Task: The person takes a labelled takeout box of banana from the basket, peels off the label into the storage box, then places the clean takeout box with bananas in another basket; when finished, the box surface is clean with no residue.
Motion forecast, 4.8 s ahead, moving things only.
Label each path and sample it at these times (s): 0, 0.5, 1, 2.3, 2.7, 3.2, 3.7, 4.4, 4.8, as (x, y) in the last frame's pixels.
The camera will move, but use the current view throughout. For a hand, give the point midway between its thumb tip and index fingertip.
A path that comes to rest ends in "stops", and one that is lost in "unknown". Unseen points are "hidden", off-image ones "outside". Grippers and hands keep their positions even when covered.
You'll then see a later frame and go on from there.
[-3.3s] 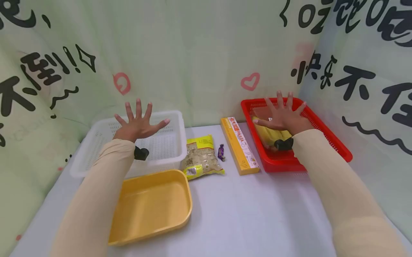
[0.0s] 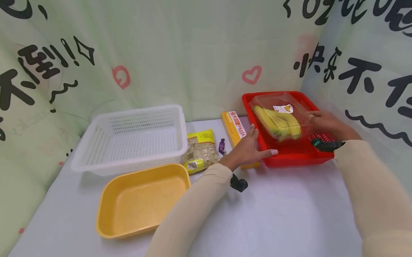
clear plastic box of bananas: hidden hidden (295, 120) (261, 135) (254, 139) (247, 154) (238, 164) (236, 177) (236, 186)
white banana sticker label: (283, 109) (290, 107) (297, 106) (260, 120) (251, 125) (245, 142) (236, 154) (233, 167) (233, 176)
left hand: (271, 139) (271, 139) (270, 138) (238, 118) (229, 126) (222, 145) (214, 158) (212, 172) (212, 181)

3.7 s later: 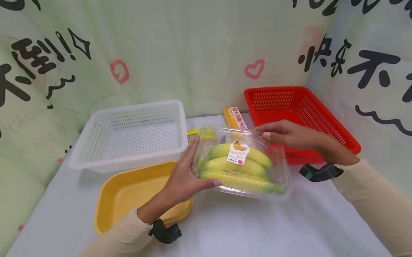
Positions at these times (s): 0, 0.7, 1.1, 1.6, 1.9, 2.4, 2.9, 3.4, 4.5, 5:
clear plastic box of bananas: (240, 163) (238, 176) (238, 185) (236, 191) (235, 191) (241, 193) (243, 193) (244, 195) (244, 195) hidden
white banana sticker label: (238, 152) (235, 166) (235, 175) (233, 181) (233, 183) (239, 185) (241, 185) stops
left hand: (215, 157) (213, 171) (212, 180) (211, 187) (211, 188) (218, 193) stops
right hand: (262, 137) (256, 149) (255, 156) (252, 160) (252, 161) (255, 163) (254, 164) (256, 164) (244, 175) (242, 178)

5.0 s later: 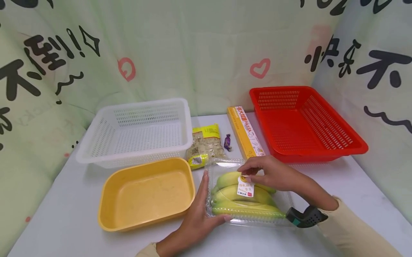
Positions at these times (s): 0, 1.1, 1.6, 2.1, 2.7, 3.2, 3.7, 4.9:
white banana sticker label: (246, 186) (248, 185) (248, 185) (249, 184) (249, 184) (253, 175) (257, 166) (225, 160)
right hand: (246, 176) (251, 171) (253, 171) stops

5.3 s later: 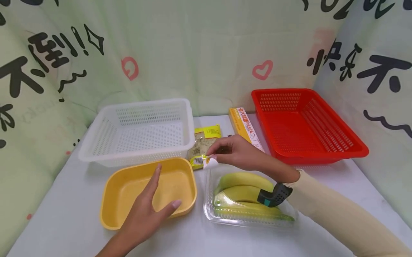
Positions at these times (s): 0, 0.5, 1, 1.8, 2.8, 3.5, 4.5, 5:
white banana sticker label: (209, 162) (189, 182) (182, 184) (182, 178) (182, 198) stops
left hand: (176, 180) (149, 189) (131, 197) (132, 202) (145, 194) (195, 189) (227, 189) (228, 193)
right hand: (215, 156) (197, 172) (190, 176) (188, 174) (197, 172) (221, 169) (260, 171) (278, 178)

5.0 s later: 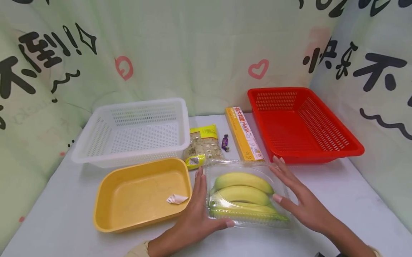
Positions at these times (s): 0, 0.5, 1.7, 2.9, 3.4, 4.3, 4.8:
clear plastic box of bananas: (246, 193) (247, 193) (247, 191) (227, 167) (206, 153) (176, 129) (160, 122)
left hand: (223, 193) (219, 195) (219, 195) (197, 172) (176, 160) (147, 136) (135, 128)
right hand: (273, 178) (282, 190) (281, 191) (265, 167) (243, 154) (213, 125) (196, 118)

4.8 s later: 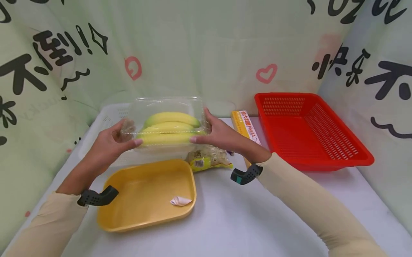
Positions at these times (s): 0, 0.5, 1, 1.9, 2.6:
clear plastic box of bananas: (167, 124) (158, 123) (149, 124) (146, 128) (147, 133)
left hand: (142, 129) (135, 127) (126, 125) (128, 132) (129, 138)
right hand: (203, 121) (194, 119) (186, 120) (180, 126) (178, 131)

